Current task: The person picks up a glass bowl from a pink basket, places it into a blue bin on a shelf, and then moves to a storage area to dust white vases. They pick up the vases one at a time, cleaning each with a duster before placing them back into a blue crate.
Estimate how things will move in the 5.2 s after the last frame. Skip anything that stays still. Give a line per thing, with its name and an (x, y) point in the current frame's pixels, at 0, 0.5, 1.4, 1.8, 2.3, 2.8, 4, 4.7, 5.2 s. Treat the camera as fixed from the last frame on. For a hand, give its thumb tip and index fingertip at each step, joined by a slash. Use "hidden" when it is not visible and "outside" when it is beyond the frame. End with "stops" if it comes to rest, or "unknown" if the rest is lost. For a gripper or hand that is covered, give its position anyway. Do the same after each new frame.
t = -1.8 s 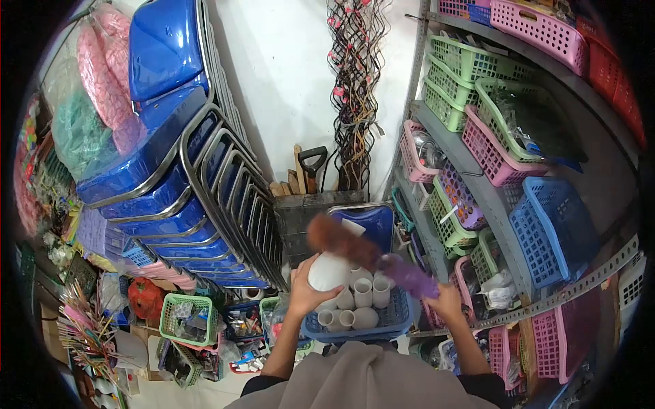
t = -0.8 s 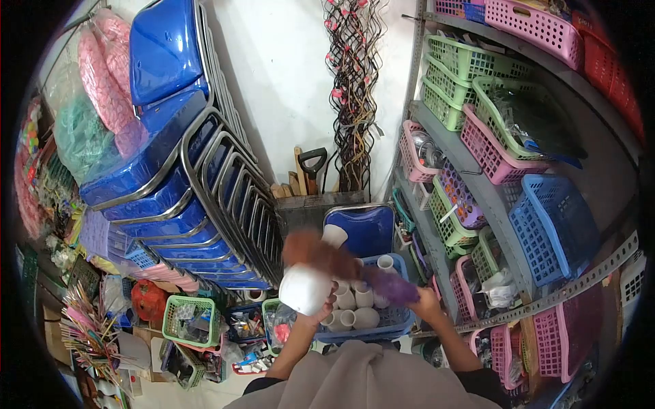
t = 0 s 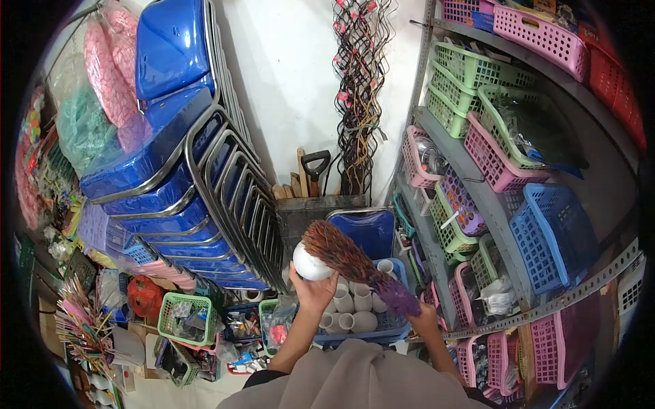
brown feather duster with purple handle: (362, 268) (370, 267) (363, 273) (392, 264) (394, 274) (403, 267) hidden hidden hidden
white ceramic vase: (310, 262) (319, 265) (329, 278) (338, 280) (355, 285) (379, 285) (576, 234) (523, 188) (527, 194)
blue plastic basket: (553, 236) (553, 236) (553, 236) (553, 236) (553, 236) (553, 236) (547, 229) (537, 233) (537, 233)
left hand: (291, 262)/(315, 249) (303, 264)/(321, 254) (336, 291)/(318, 264) (346, 299)/(326, 271) (363, 306)/(348, 279) (388, 308)/(375, 277) (537, 243)/(541, 229) (525, 193)/(525, 177) (519, 190)/(519, 177)
right hand: (403, 315)/(408, 302) (402, 314)/(412, 307) (409, 317)/(416, 311) (408, 300)/(417, 303) (394, 311)/(407, 311) (396, 302)/(407, 284) (564, 243)/(590, 235) (511, 213)/(522, 190) (514, 214)/(527, 197)

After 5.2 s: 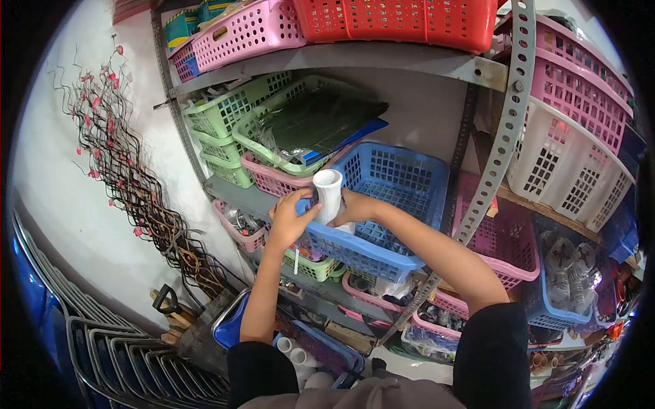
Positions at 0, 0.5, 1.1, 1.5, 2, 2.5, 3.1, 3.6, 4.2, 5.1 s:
brown feather duster with purple handle: hidden hidden (292, 336) (297, 334) (298, 344) (259, 337) (264, 326) (300, 389) (297, 387) (264, 345)
white ceramic vase: (312, 389) (312, 389) (312, 389) (312, 387) (304, 388) (268, 387) (239, 386) (246, 376) stops
left hand: (316, 207)/(308, 194) (274, 286)/(267, 274) (279, 395)/(271, 391) (305, 397)/(284, 389) (304, 399)/(288, 386) (247, 386)/(238, 379) outside/(246, 388) outside/(254, 388) outside/(253, 390) (273, 394)/(233, 390)
right hand: (329, 231)/(337, 196) (347, 240)/(352, 213) (324, 367)/(319, 349) (331, 358)/(332, 343) (347, 372)/(341, 355) (297, 385)/(285, 375) (320, 362)/(312, 347) (349, 357)/(342, 355) (348, 354)/(339, 352) (332, 353)/(319, 346)

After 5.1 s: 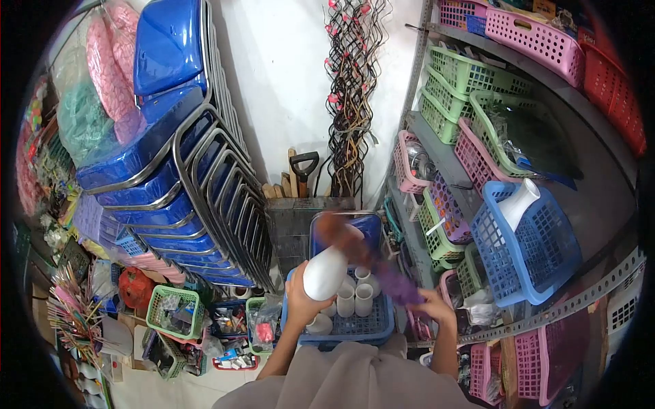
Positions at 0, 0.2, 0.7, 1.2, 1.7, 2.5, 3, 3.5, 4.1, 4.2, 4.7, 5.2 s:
brown feather duster with purple handle: (368, 259) (348, 279) (339, 282) (332, 275) (332, 280) (356, 256) (351, 264) (391, 261) (380, 278) stops
white ceramic vase: (329, 269) (326, 262) (321, 268) (298, 270) (293, 271) (319, 271) (311, 277) (322, 283) (342, 284) (357, 278) (523, 256) (568, 207)
left hand: (333, 298)/(308, 266) (324, 296)/(306, 267) (316, 300)/(304, 271) (286, 287)/(307, 281) (277, 281)/(305, 267) (332, 298)/(305, 267) (320, 294)/(298, 266) (332, 309)/(307, 277) (352, 312)/(331, 276) (364, 307)/(345, 269) (480, 264)/(506, 199) (532, 212)/(527, 184)
right hand: (408, 311)/(404, 298) (399, 320)/(394, 307) (395, 320)/(388, 305) (385, 315)/(378, 301) (383, 325)/(377, 313) (395, 314)/(395, 298) (397, 320)/(397, 302) (392, 306)/(400, 295) (377, 316)/(390, 298) (381, 308)/(397, 287) (500, 273)/(542, 238) (554, 209)/(582, 212)

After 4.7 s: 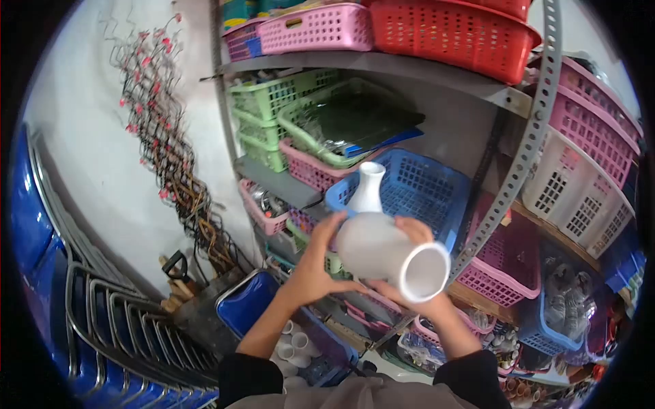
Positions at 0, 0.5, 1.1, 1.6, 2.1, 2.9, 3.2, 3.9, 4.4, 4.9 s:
brown feather duster with purple handle: (299, 330) (299, 330) (299, 330) (299, 330) (299, 330) (299, 330) (297, 323) (323, 316) (318, 309) (266, 324)
white ceramic vase: (366, 191) (375, 194) (403, 169) (404, 168) (406, 168) (402, 171) stops
white ceramic vase: (387, 254) (418, 162) (426, 159) (427, 177) stops
white ceramic vase: (286, 391) (286, 391) (286, 391) (286, 391) (286, 391) (286, 391) (286, 391) (290, 388) (288, 386) (260, 369)
left hand: (356, 278)/(337, 213) (385, 188)/(366, 167) (408, 166)/(397, 144) (408, 164)/(395, 143) (402, 178)/(395, 158) (253, 333)/(246, 319) (260, 386)/(252, 378) (285, 377)/(257, 373) (283, 393)/(273, 386) (249, 368)/(232, 364)
right hand: (375, 281)/(395, 227) (405, 173)/(437, 153) (413, 167)/(443, 161) (419, 181)/(442, 172) (419, 178)/(436, 175) (301, 310)/(293, 292) (306, 345)/(305, 329) (346, 350)/(348, 336) (337, 353)/(338, 338) (301, 376)/(294, 356)

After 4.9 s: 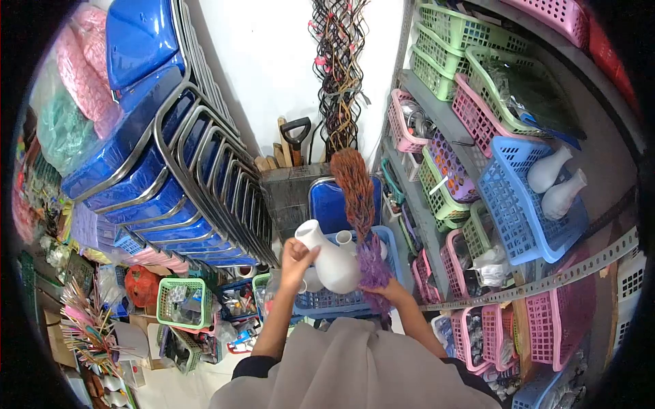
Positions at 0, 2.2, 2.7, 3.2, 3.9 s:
brown feather duster with purple handle: (362, 223) (378, 257) (403, 237) (364, 295) (382, 242)
white ceramic vase: (331, 260) (344, 250) (343, 259) (303, 244) (299, 251)
left hand: (320, 254)/(306, 240) (350, 281)/(324, 246) (313, 261)/(336, 252) (278, 255)/(300, 238) (276, 257)/(302, 239)
right hand: (361, 289)/(364, 267) (421, 303)/(416, 280) (431, 289)/(430, 267) (415, 317)/(406, 300) (404, 286)/(403, 264)

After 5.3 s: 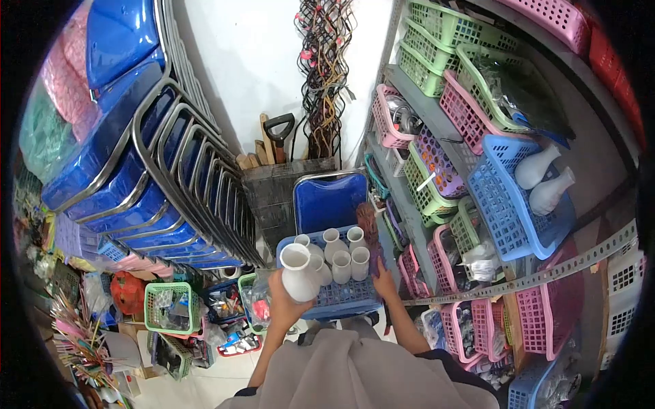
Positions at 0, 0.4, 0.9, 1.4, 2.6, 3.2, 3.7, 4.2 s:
white ceramic vase: (551, 192) (551, 192) (551, 192) (551, 192) (557, 204) stops
white ceramic vase: (299, 274) (347, 255) (536, 193) (542, 172) (527, 167) stops
left hand: (314, 300)/(286, 269) (355, 286)/(335, 248) (518, 209)/(535, 155) (532, 190)/(537, 161) (516, 179)/(516, 159) (486, 198)/(499, 178) (326, 275)/(326, 270) (352, 275)/(335, 262)
right hand: (372, 272)/(377, 257) (381, 269)/(384, 245) (522, 216)/(564, 177) (540, 172)/(555, 176) (565, 191)/(582, 190) (552, 183)/(562, 170) (382, 258)/(384, 253) (373, 278)/(384, 259)

